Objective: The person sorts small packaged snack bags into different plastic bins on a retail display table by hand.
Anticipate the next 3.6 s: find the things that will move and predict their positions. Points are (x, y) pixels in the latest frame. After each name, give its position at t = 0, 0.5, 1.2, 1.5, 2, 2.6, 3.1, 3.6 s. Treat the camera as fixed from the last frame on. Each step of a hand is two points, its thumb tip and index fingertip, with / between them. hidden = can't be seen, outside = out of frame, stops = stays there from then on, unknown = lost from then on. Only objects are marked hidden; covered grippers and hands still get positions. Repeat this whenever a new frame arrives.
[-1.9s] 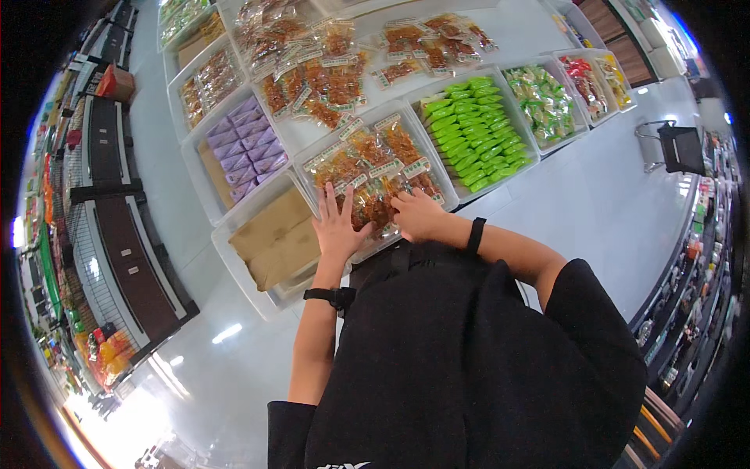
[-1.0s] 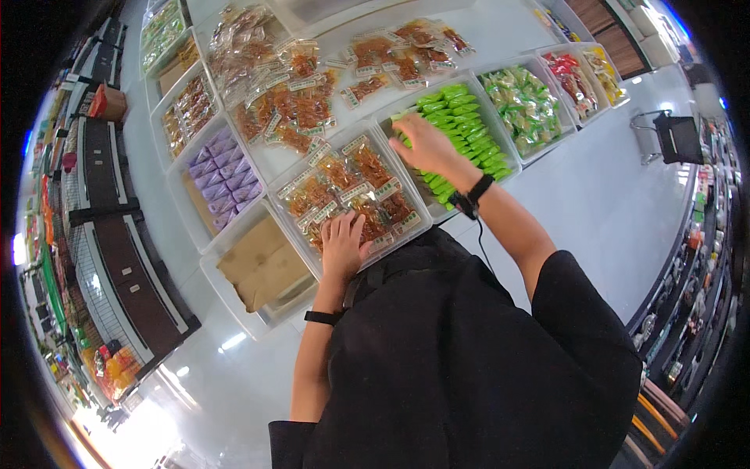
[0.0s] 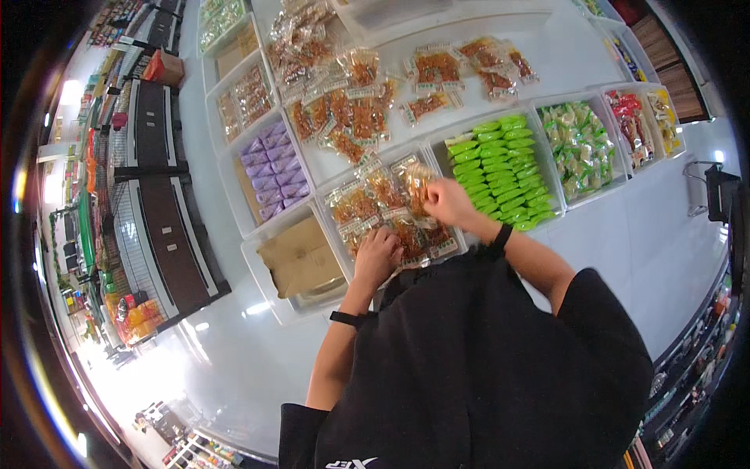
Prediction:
clear packet of orange-brown snack: (417, 188) (428, 221) (431, 231) stops
brown cardboard sheet: (300, 258) (300, 258) (294, 259) (306, 247) (322, 243) (313, 257) stops
left hand: (398, 249)/(396, 241) (340, 286)/(325, 276) (352, 369)/(355, 371) (316, 369)/(319, 367) (290, 360)/(293, 360) (227, 277)/(227, 279) (220, 170)/(224, 164) (234, 138)/(239, 120)
right hand: (427, 203)/(434, 201) (448, 239)/(451, 234) (296, 278)/(296, 242) (304, 276)/(313, 228) (315, 279)/(324, 248) (302, 264)/(322, 259) (270, 231)/(305, 246) (283, 236)/(296, 243)

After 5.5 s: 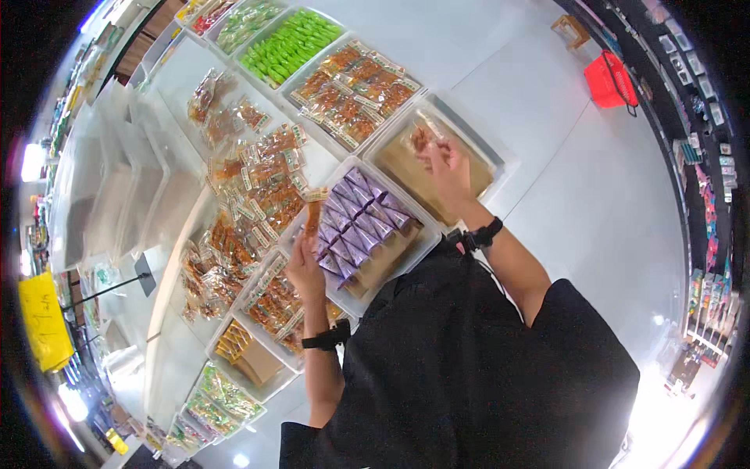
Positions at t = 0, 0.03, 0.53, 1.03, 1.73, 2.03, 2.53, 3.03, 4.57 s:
clear packet of orange-brown snack: (423, 136) (424, 138) (408, 150) (403, 141) stops
clear packet of orange-brown snack: (313, 216) (317, 214) (376, 163) (405, 162) (416, 165) (421, 163) stops
clear packet of orange-brown snack: hidden hidden hidden hidden hidden hidden (273, 203) (376, 200) (454, 194)
clear packet of orange-brown snack: hidden hidden hidden hidden hidden hidden hidden (331, 174) (435, 184)
left hand: (302, 240)/(300, 230) (306, 239)/(305, 229) (357, 189)/(352, 180) (389, 189)/(390, 174) (410, 206)/(400, 192) (317, 224)/(302, 214) (286, 210)/(260, 211) (352, 203)/(350, 205) (432, 222)/(433, 217)
right hand: (428, 149)/(425, 148) (425, 147)/(424, 145) (412, 184)/(402, 172) (412, 159)/(401, 153) (438, 182)/(425, 159) (433, 171)/(427, 151) (466, 219)/(471, 202) (433, 231)/(437, 216) (462, 194)/(468, 174)

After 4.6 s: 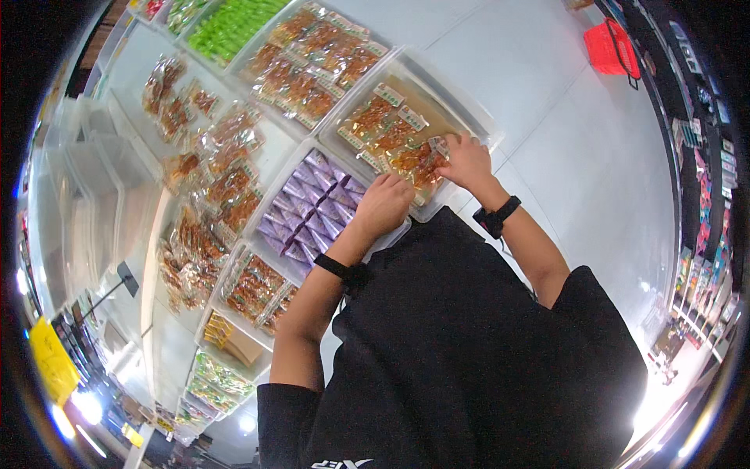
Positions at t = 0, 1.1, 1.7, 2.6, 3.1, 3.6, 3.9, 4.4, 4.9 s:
clear packet of orange-brown snack: (430, 168) (429, 170) (427, 152) (426, 177) stops
clear packet of orange-brown snack: hidden (239, 191) (330, 200) (405, 136) (406, 134) (407, 113) (416, 98) (397, 84) (405, 87)
left hand: (403, 201)/(405, 195) (249, 196)/(231, 192) (321, 203)/(312, 194) (392, 141)/(381, 136) (386, 142)/(376, 138) (390, 126)/(380, 123) (401, 112)/(390, 106) (342, 188)/(331, 175) (241, 197)/(224, 190)
right hand: (439, 167)/(447, 144) (452, 183)/(457, 179) (404, 167)/(413, 143) (423, 184)/(423, 168) (419, 194)/(414, 161) (417, 160)/(421, 123) (407, 111)/(412, 98) (413, 84)/(418, 90) (448, 111)/(448, 112)

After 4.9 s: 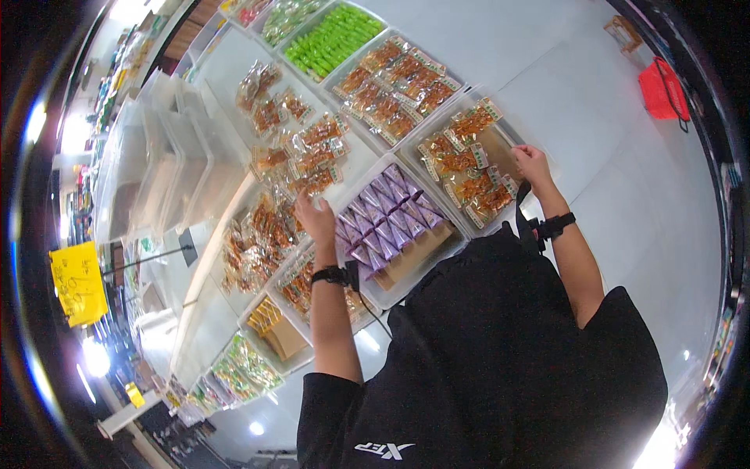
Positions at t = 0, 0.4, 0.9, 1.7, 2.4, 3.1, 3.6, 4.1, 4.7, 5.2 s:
clear packet of orange-brown snack: hidden (329, 143) (340, 132) (495, 146) (491, 138) stops
clear packet of orange-brown snack: hidden hidden hidden (348, 147) (341, 161) (499, 149) stops
left hand: (319, 199)/(304, 189) (326, 160)/(314, 145) (338, 150)/(337, 142) (356, 143)/(345, 138) (349, 179)/(324, 167) (464, 182)/(464, 170) (459, 159)/(455, 133) (462, 158)/(462, 136) (440, 183)/(432, 166) (334, 199)/(331, 187)
right hand: (511, 147)/(511, 149) (551, 200)/(548, 201) (494, 187)/(491, 191) (492, 147)/(496, 154) (487, 151)/(495, 169) (472, 164)/(473, 176) (483, 161)/(488, 165) (486, 155)/(489, 161) (500, 154)/(503, 165) (496, 164)/(500, 176)

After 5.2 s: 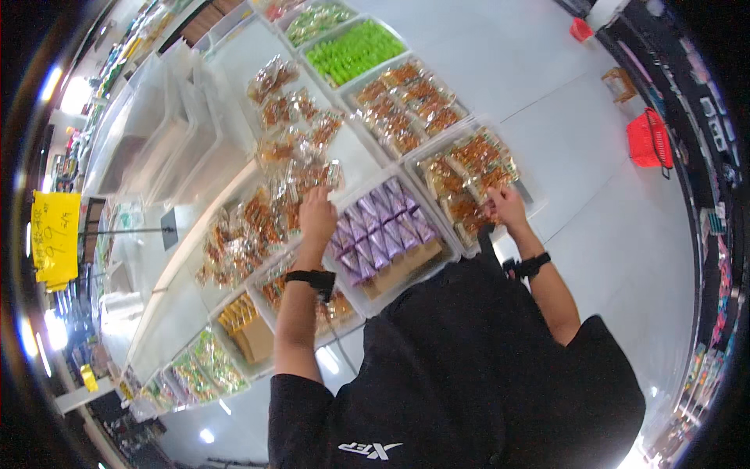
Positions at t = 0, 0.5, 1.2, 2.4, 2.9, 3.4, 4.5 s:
clear packet of orange-brown snack: hidden (302, 158) (475, 200) (504, 198) stops
clear packet of orange-brown snack: hidden hidden (317, 183) (317, 183) (317, 183) (317, 183) (454, 207)
left hand: (327, 204)/(326, 191) (319, 175)/(311, 161) (464, 215)/(464, 202) (456, 232)/(438, 227) (463, 235)/(457, 216) (350, 194)/(347, 179) (445, 216)/(440, 206)
right hand: (487, 188)/(489, 199) (531, 266)/(525, 275) (482, 288)/(495, 284) (516, 189)/(521, 188) (514, 193)/(519, 190) (508, 204)/(519, 213) (493, 218)/(495, 215)

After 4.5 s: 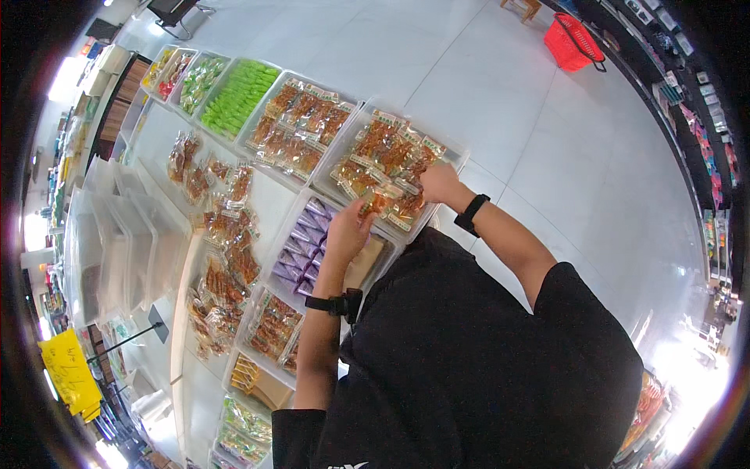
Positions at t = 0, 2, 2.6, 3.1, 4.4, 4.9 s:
clear packet of orange-brown snack: hidden (242, 215) (268, 185) (395, 168) (383, 178) hidden
clear packet of orange-brown snack: hidden hidden hidden hidden (258, 176) (380, 173)
left hand: (372, 213)/(365, 205) (252, 218)/(237, 207) (270, 220)/(266, 204) (355, 228)/(350, 209) (265, 198)/(259, 188) (365, 208)/(354, 190)
right hand: (429, 190)/(431, 187) (414, 187)/(423, 188) (404, 214)/(415, 215) (398, 165)/(402, 159) (391, 167)/(400, 170) (382, 171)/(392, 153)

